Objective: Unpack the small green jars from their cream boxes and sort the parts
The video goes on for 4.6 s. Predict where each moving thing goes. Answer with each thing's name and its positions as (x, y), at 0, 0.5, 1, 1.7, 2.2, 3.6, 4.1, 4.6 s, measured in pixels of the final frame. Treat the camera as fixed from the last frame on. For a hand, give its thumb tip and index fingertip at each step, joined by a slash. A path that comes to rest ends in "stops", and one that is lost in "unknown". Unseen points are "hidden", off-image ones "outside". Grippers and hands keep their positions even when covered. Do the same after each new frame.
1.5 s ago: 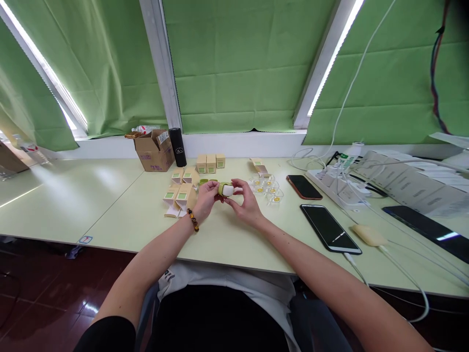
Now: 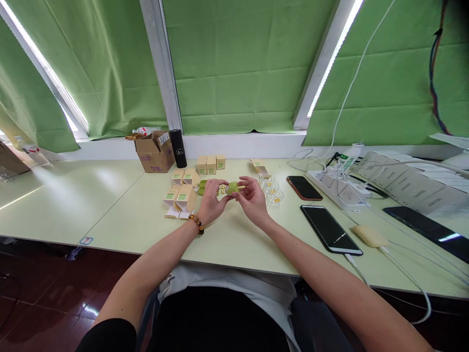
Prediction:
green jar outer shell: (232, 188) (226, 180) (233, 187) (236, 191) hidden (236, 188) (230, 196) (225, 209)
white inner jar: hidden hidden (228, 189) (232, 191) (232, 193) (218, 180) (213, 178) (218, 181)
left hand: (233, 194)/(229, 186) (226, 184)/(226, 183) (231, 194)/(229, 186) (232, 196)/(235, 185) (233, 197)/(237, 187) (218, 181)/(218, 175) (209, 176)/(212, 174) (221, 181)/(215, 174)
right hand: (232, 192)/(240, 179) (239, 189)/(242, 180) (233, 190)/(232, 182) (235, 189)/(231, 185) (234, 191)/(230, 186) (236, 193)/(236, 182) (231, 202)/(229, 191) (230, 216)/(225, 206)

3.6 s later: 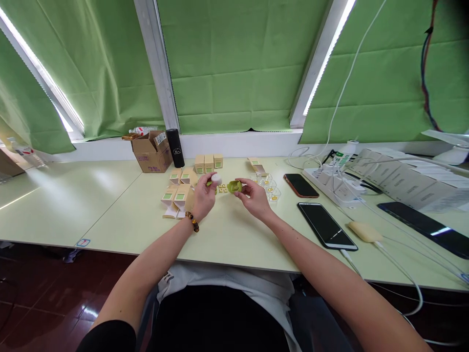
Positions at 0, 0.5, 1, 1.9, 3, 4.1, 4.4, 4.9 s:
green jar outer shell: (234, 187) (228, 195) (223, 208) (225, 209) (225, 209) (226, 208) (227, 203) (224, 193)
white inner jar: (216, 179) (211, 178) (216, 180) (231, 190) (248, 195) (247, 194) hidden hidden
green jar base cap: (209, 183) (206, 180) (208, 183) hidden (217, 188) hidden hidden hidden
left hand: (217, 180)/(216, 174) (207, 176)/(210, 173) (219, 180)/(213, 173) (228, 195)/(233, 187) (218, 189)/(222, 184) (223, 205)/(228, 203) (223, 199)/(225, 200) (227, 190)/(222, 191)
right hand: (235, 192)/(234, 181) (229, 201)/(228, 190) (229, 215)/(224, 205) (229, 194)/(230, 185) (254, 197)/(249, 192) (254, 193)/(249, 186) (247, 193)/(241, 189) (226, 200)/(229, 187)

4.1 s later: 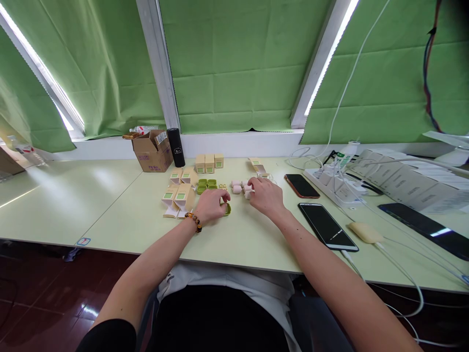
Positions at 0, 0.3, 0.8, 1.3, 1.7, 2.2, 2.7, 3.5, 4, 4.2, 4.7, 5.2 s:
green jar outer shell: (226, 208) (227, 203) (224, 193) (226, 193) (233, 190) (233, 187) (232, 189) stops
left hand: (223, 205)/(228, 203) (223, 199)/(226, 200) (227, 190)/(222, 191) (234, 199)/(233, 197) (224, 189)/(223, 183) (228, 189)/(229, 188) (227, 190)/(227, 191) (231, 194)/(232, 181) stops
right hand: (254, 193)/(249, 186) (247, 193)/(242, 189) (226, 200)/(229, 187) (228, 201)/(228, 187) (233, 195)/(232, 183) (232, 192)/(235, 180) (231, 196)/(232, 184) (236, 196)/(232, 180) (236, 192)/(230, 189) (237, 191)/(230, 191) (238, 190)/(232, 194) (237, 190)/(233, 195)

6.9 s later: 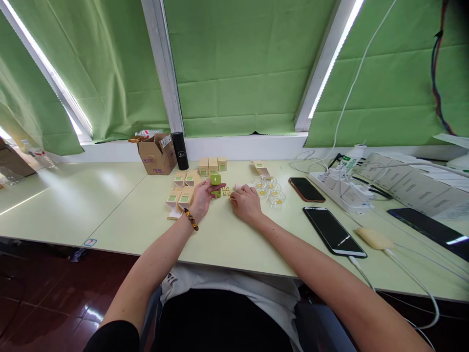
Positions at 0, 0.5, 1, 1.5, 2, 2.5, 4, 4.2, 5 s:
green jar outer shell: (215, 180) (220, 184) (218, 200) stops
cream box with green label: (223, 164) (223, 164) (223, 164) (223, 164) (223, 164) (223, 164) (223, 164) (225, 164) (232, 189)
left hand: (212, 176)/(215, 182) (219, 190)/(219, 193) (212, 203)/(212, 209) (210, 205)/(212, 209) (210, 204)/(213, 206) (211, 203)/(213, 204) (225, 170)/(222, 157) (224, 171)/(225, 162) (228, 181)/(222, 173)
right hand: (234, 199)/(232, 200) (244, 191)/(240, 192) (237, 199)/(235, 203) (236, 203)/(232, 207) (235, 202)/(232, 206) (235, 203)/(232, 205) (228, 212)/(233, 214) (228, 211)/(233, 214) (240, 198)/(241, 172)

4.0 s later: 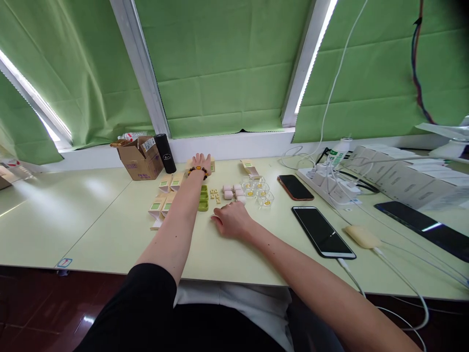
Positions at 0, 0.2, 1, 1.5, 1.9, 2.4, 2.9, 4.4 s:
cream box with green label: (211, 166) (211, 166) (211, 197) (208, 208) (209, 209) (214, 207) (212, 207) (217, 204)
left hand: (212, 172)/(209, 158) (212, 172)/(212, 163) (210, 186)/(206, 178) (208, 195)/(205, 192) (205, 195)/(208, 191) (216, 209)/(209, 190) (207, 204)/(210, 190) (212, 208)/(218, 198)
right hand: (214, 217)/(221, 219) (215, 217)/(220, 219) (224, 203)/(224, 175) (216, 220)/(215, 192) (216, 218)/(216, 196) (220, 215)/(217, 194) (217, 215)/(220, 192) (222, 210)/(220, 189)

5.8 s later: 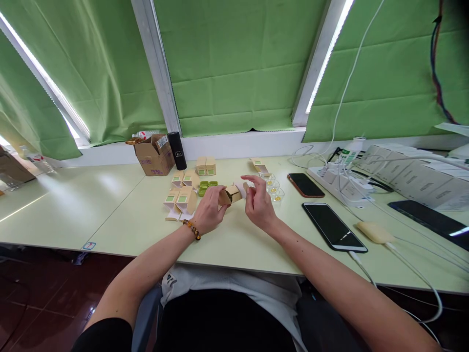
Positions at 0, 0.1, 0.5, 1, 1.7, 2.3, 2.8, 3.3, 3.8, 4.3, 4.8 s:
cream box with green label: (229, 195) (229, 195) (233, 195) (229, 194) (227, 195) (220, 185) (208, 178) (216, 184) (229, 186) stops
green jar in clear holder: hidden hidden hidden (230, 195) (236, 190) (242, 186) (230, 212) stops
left hand: (227, 204)/(227, 187) (227, 203)/(226, 187) (227, 204)/(233, 188) (225, 201)/(230, 183) (223, 203)/(237, 188) (215, 193)/(222, 176) (207, 182)/(202, 170) (210, 181)/(218, 179) (216, 187)/(218, 181) (224, 195)/(222, 180) (224, 197)/(221, 182)
right hand: (249, 190)/(245, 177) (250, 186)/(248, 175) (251, 196)/(236, 191) (242, 193)/(235, 189) (235, 194)/(237, 198) (249, 181)/(252, 184) (233, 205)/(232, 207) (233, 196)/(231, 191) (235, 191)/(232, 188) (236, 188)/(236, 186) (230, 195)/(235, 184)

